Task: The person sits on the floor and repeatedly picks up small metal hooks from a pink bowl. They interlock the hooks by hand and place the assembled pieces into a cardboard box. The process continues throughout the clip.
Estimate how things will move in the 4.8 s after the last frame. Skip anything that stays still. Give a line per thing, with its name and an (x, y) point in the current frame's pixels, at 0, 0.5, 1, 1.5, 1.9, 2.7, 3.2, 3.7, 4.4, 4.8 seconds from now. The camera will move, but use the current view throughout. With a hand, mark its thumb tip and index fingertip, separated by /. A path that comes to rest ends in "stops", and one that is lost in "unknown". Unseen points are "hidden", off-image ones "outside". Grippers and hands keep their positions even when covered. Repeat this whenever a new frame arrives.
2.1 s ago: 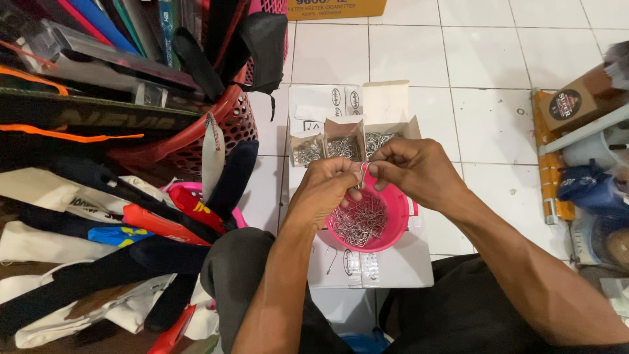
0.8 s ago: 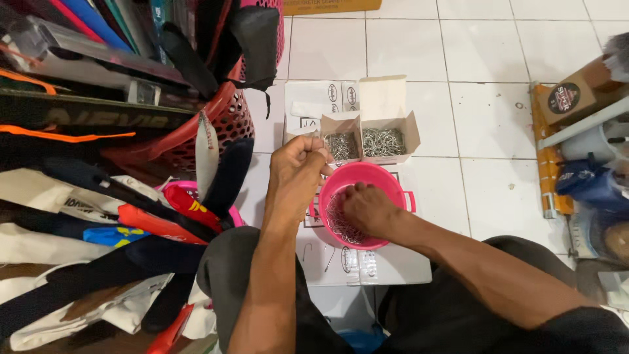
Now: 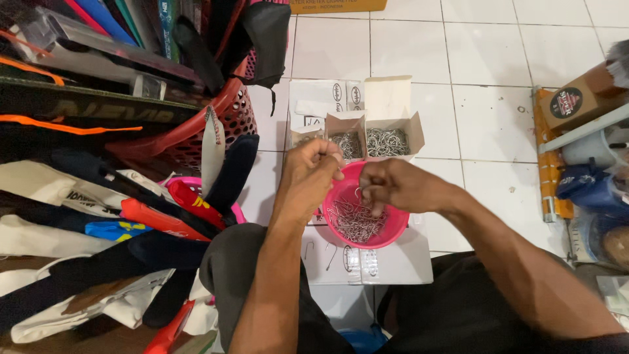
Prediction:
silver fishing hook: (341, 158) (358, 166) (360, 157) (357, 157) (359, 165) (326, 152) (328, 151) (331, 153) (360, 171) (363, 172)
silver fishing hook: (359, 193) (375, 178) (376, 165) (366, 162) (362, 163) (354, 140) hidden hidden hidden hidden
left hand: (335, 158)/(342, 156) (355, 165)/(361, 162) (355, 163)/(361, 162) (352, 162)/(357, 161) (358, 166)/(363, 164) (318, 150)/(328, 147) (321, 149)/(328, 147) (325, 152)/(330, 149) (359, 173)/(365, 172) (362, 175)/(366, 173)
right hand: (369, 195)/(363, 198) (376, 181)/(375, 179) (375, 169)/(379, 167) (370, 162)/(369, 150) (366, 157)/(367, 149) (357, 143)/(355, 136) (352, 213)/(351, 212) (363, 218)/(360, 217) (382, 171)/(377, 174) (381, 165)/(378, 170)

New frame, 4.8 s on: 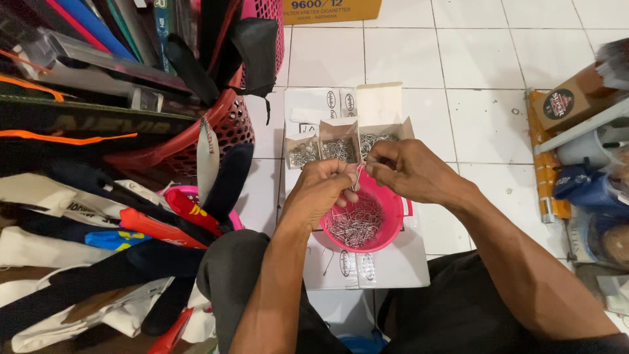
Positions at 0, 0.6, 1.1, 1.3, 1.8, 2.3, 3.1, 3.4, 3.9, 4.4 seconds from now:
silver fishing hook: (355, 177) (334, 164) (314, 152) (313, 152) (319, 153) (321, 154) (353, 166) (349, 162) (355, 170) (355, 172)
silver fishing hook: (360, 172) (364, 155) hidden hidden hidden hidden hidden hidden hidden hidden
left hand: (354, 180)/(358, 178) (315, 154)/(319, 149) (306, 155)/(315, 151) (306, 157)/(315, 153) (312, 156)/(321, 152) (315, 156)/(323, 152) (348, 169)/(354, 167) (345, 166)/(350, 164) (353, 172)/(356, 170) (353, 173)/(356, 171)
right hand: (372, 170)/(370, 174) (365, 159)/(367, 162) (339, 149)/(344, 151) (339, 146)/(347, 152) (350, 207)/(347, 205) (345, 212)/(346, 216) (369, 167)/(363, 156) (370, 159)/(364, 157) (371, 159)/(362, 155) (369, 160)/(359, 155)

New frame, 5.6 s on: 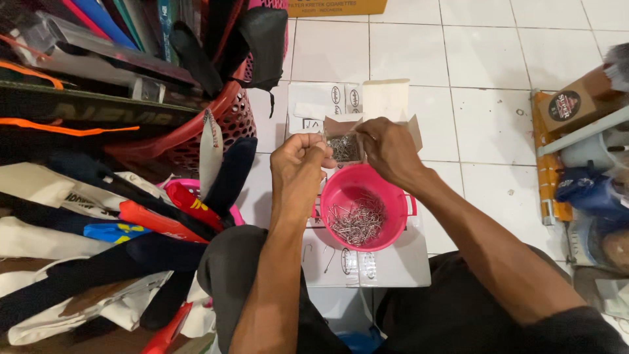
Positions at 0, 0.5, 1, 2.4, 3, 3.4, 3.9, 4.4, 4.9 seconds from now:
silver fishing hook: (327, 148) (327, 147) (324, 145) hidden (295, 137) (301, 139) (318, 144) (320, 144) (350, 167)
silver fishing hook: hidden hidden hidden (364, 162) (310, 135) hidden hidden hidden hidden
left hand: (321, 147)/(328, 144) (319, 146)/(326, 144) (319, 147)/(326, 144) (340, 162)/(344, 155) (289, 140)/(294, 138) (296, 140)/(301, 137) (314, 144)/(317, 141) (315, 144)/(319, 142) (349, 165)/(354, 164)
right hand: (361, 138)/(353, 132) (352, 222)/(359, 217) (353, 207)/(358, 206) (374, 162)/(363, 152) (317, 143)/(313, 139) (342, 170)/(341, 177) (351, 214)/(352, 211) (366, 198)/(367, 200) (372, 177)/(360, 175)

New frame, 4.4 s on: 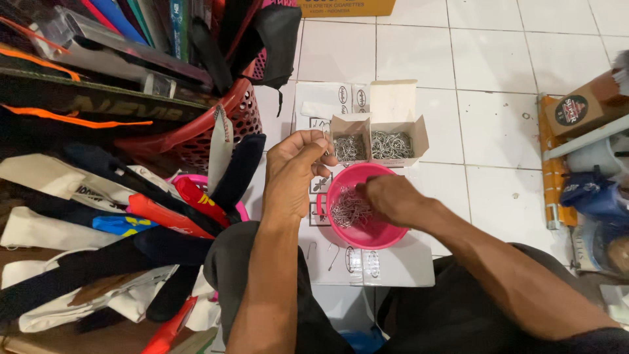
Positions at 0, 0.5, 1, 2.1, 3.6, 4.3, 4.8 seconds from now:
silver fishing hook: (328, 144) (357, 166) (365, 162) (371, 172) (344, 148) (351, 157) (366, 167)
silver fishing hook: hidden (367, 182) (375, 156) (375, 166) hidden hidden hidden
left hand: (323, 143)/(328, 141) (356, 165)/(361, 164) (362, 165)/(366, 162) (371, 172)/(375, 169) (341, 149)/(344, 146) (349, 154)/(352, 153) (360, 170)/(367, 165)
right hand: (372, 198)/(372, 200) (379, 178)/(367, 175) (387, 159)/(385, 147) (389, 155)/(381, 149) (365, 207)/(370, 212) (373, 195)/(367, 201) (372, 188)/(369, 195)

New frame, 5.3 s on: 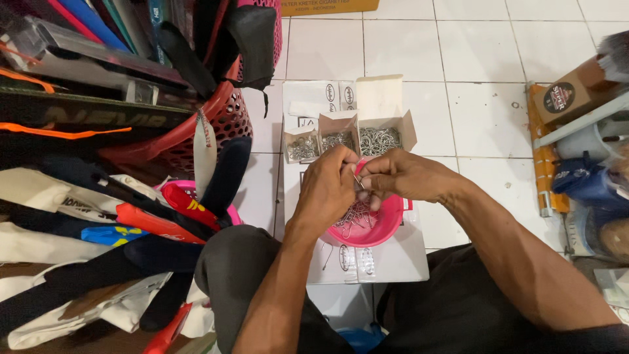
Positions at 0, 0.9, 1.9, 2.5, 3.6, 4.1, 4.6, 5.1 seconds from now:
silver fishing hook: (354, 164) (356, 163) (356, 172) (281, 139) (309, 141) (319, 141) (320, 143) hidden
silver fishing hook: (359, 182) (362, 157) (360, 168) (305, 141) hidden hidden hidden hidden
left hand: (351, 168)/(356, 164) (353, 168)/(358, 166) (351, 174)/(359, 174) (272, 140)/(279, 137) (306, 142)/(311, 141) (314, 143)/(319, 143) (316, 145)/(323, 144) (332, 157)/(338, 154)
right hand: (361, 184)/(361, 197) (370, 160)/(362, 160) (369, 168)/(364, 174) (314, 157)/(311, 156) (349, 214)/(356, 216) (351, 216)/(356, 220) (365, 203)/(362, 203) (372, 174)/(367, 181)

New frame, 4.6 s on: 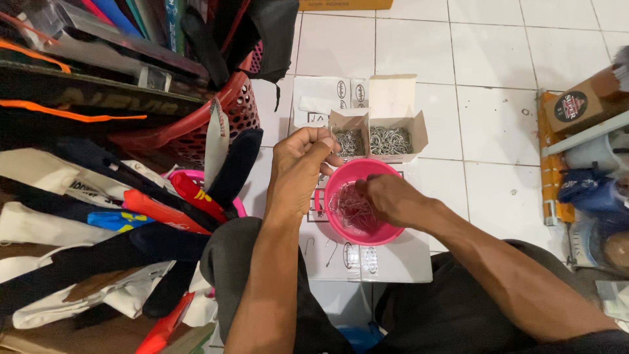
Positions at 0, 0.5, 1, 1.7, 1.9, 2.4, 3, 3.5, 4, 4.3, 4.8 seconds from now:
silver fishing hook: (333, 140) hidden hidden hidden hidden (372, 184) (370, 181) (361, 176) hidden hidden hidden
silver fishing hook: hidden (372, 184) (380, 180) (386, 188) (385, 190) (383, 182) (378, 180) (384, 144) (356, 133) hidden hidden
left hand: (329, 141)/(335, 140) (344, 154)/(350, 152) (367, 175)/(372, 175) (359, 188)/(368, 187) (365, 184)/(372, 186) (377, 184)/(380, 186) (373, 183)/(378, 186) (359, 179)/(365, 183) (348, 175)/(355, 175) (330, 157)/(340, 156) (333, 162)/(344, 160)
right hand: (372, 203)/(369, 202) (382, 174)/(376, 180) (387, 171)/(385, 179) (401, 177)/(385, 177) (399, 179)/(384, 182) (390, 175)/(383, 180) (389, 174)/(380, 176) (393, 148)/(383, 142) (367, 140)/(357, 135) (372, 201)/(360, 196) (367, 199)/(358, 196)

